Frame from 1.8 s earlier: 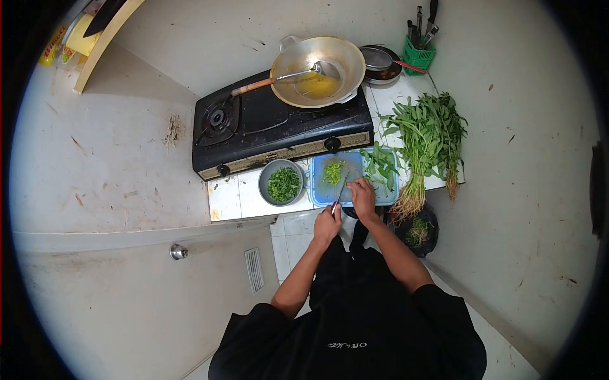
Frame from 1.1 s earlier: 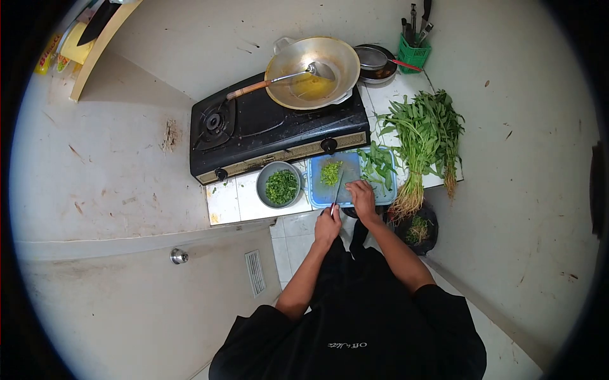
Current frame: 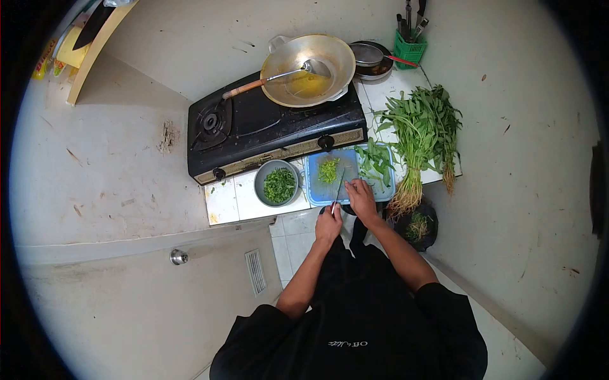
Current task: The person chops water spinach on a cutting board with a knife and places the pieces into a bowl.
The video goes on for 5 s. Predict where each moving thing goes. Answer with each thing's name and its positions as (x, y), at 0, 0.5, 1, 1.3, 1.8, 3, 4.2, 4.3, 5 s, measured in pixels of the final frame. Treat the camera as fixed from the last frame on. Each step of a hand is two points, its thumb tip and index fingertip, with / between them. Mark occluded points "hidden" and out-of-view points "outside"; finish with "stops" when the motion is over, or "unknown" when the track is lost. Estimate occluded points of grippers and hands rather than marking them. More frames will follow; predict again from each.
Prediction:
small bunch of water spinach stems: hidden hidden hidden hidden hidden (376, 171) (378, 166) (377, 166) (356, 170)
right hand: (349, 189)/(346, 181) (347, 189)/(346, 181) (347, 188)/(346, 181) (348, 182)/(346, 180) (373, 174)/(376, 163) (380, 175)/(377, 166) (376, 169)/(378, 160) (377, 169)/(379, 161) (355, 173)/(357, 166)

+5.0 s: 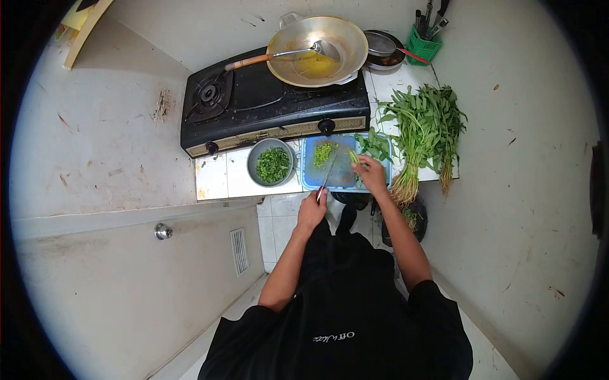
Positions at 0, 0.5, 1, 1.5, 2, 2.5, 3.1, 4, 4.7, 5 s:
small bunch of water spinach stems: (354, 159) (344, 171) (341, 170) (340, 170) stops
left hand: (325, 188)/(320, 195) (325, 191)/(320, 200) (325, 191)/(320, 202) (324, 194)/(319, 204) (325, 195)/(322, 206) (326, 197)/(324, 207) (326, 197)/(323, 208) (326, 197)/(324, 208) (324, 191)/(321, 201) (319, 187)/(316, 194)
right hand: (353, 161)/(355, 154) (347, 165)/(351, 159) (346, 171)/(346, 164) (342, 166)/(342, 160) (344, 166)/(344, 162) (339, 168)/(340, 163) (345, 166)/(345, 162) (340, 169)/(342, 164) stops

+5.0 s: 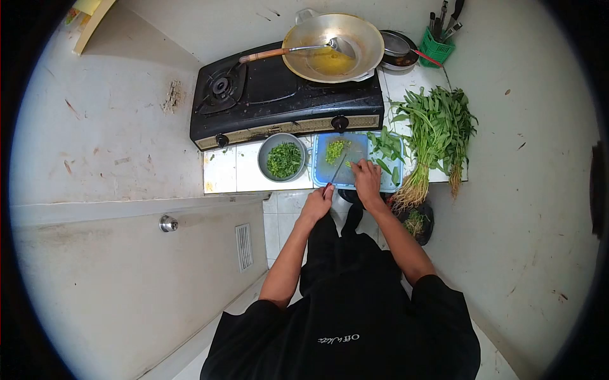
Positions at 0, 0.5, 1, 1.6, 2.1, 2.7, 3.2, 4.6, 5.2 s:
small kitchen knife: (336, 174) (338, 174) (338, 176) (338, 175) (338, 173) (342, 168) (339, 164) (344, 160) (340, 171)
left hand: (331, 184)/(327, 191) (335, 184)/(330, 188) (337, 184)/(332, 189) (337, 184)/(332, 189) (336, 182)/(331, 188) (341, 177)/(335, 182) (338, 174)/(331, 180) (343, 170)/(337, 176) (339, 180)/(334, 186)

